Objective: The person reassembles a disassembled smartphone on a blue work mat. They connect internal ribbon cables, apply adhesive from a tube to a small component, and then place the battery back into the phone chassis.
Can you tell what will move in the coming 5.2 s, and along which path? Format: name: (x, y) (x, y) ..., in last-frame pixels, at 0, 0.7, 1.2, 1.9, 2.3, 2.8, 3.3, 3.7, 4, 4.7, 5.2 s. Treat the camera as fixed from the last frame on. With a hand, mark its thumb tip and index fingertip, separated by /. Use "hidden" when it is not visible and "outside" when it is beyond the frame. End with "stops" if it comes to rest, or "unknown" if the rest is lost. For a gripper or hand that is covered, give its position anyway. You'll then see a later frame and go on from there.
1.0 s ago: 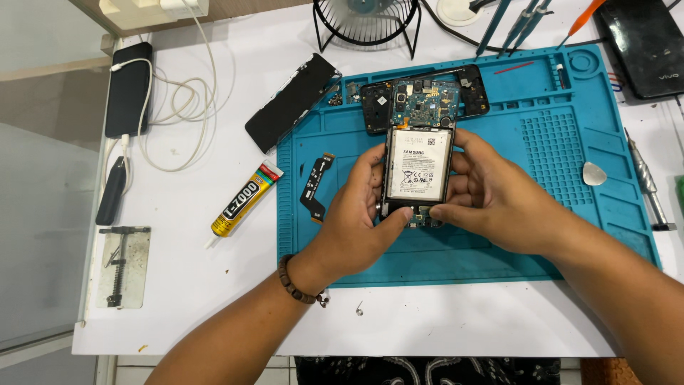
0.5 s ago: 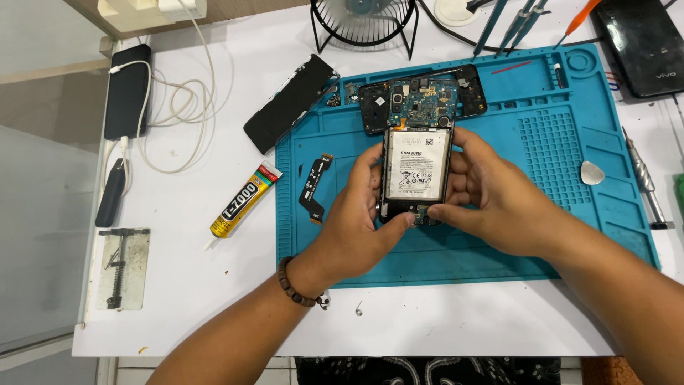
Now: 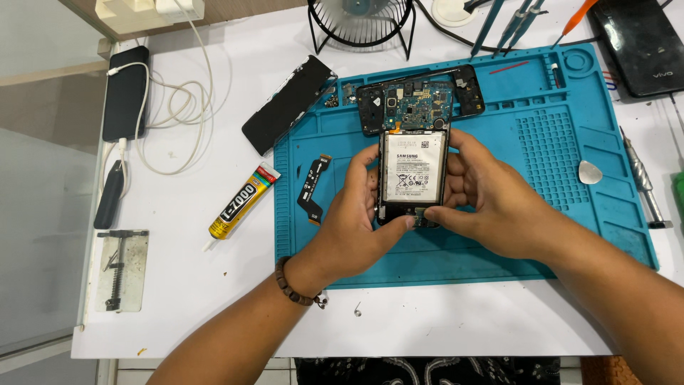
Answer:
open smartphone chassis with white battery: (414, 155) (401, 177) (404, 196) (406, 201) (408, 203) (404, 200) stops
small green circuit board: (421, 218) (456, 200) (460, 185) (450, 183) stops
left hand: (413, 217)/(389, 147) (376, 179)/(357, 129) (388, 206)/(370, 171) (388, 234)/(375, 182) (397, 236)/(387, 175) (391, 221)/(382, 164) (331, 163)/(329, 139) (365, 189)/(357, 148) (394, 233)/(396, 175) (390, 232)/(392, 174) (332, 173)/(327, 142)
right hand: (427, 215)/(422, 141) (460, 192)/(439, 131) (459, 182)/(440, 153) (450, 182)/(431, 159) (467, 180)/(452, 157) (484, 211)/(486, 217) (497, 216)/(495, 223) (495, 208)/(484, 208) (493, 210)/(476, 195) (492, 182)/(475, 171) (431, 107)/(413, 98)

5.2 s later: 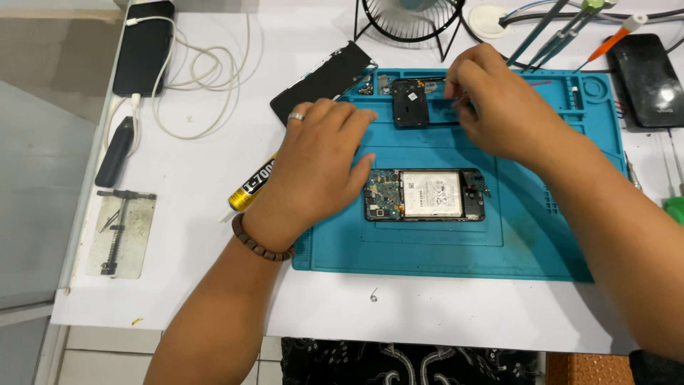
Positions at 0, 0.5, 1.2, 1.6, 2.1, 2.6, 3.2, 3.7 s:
black ribbon flex cable: (351, 152) (351, 152) (351, 152) (351, 152) (358, 157) (383, 150) (432, 170) (393, 175)
left hand: (372, 157)/(373, 125) (362, 148)/(357, 123) (356, 164)/(337, 152) (353, 161)/(338, 150) (359, 159)/(353, 151) (383, 155)/(382, 142) (421, 176)/(422, 160) (392, 184)/(395, 171)
right hand: (469, 107)/(455, 96) (459, 110)/(446, 84) (482, 187)/(478, 171) (479, 201)/(475, 187) (485, 195)/(474, 182) (486, 193)/(479, 177) (494, 194)/(486, 175) (488, 193)/(487, 179)

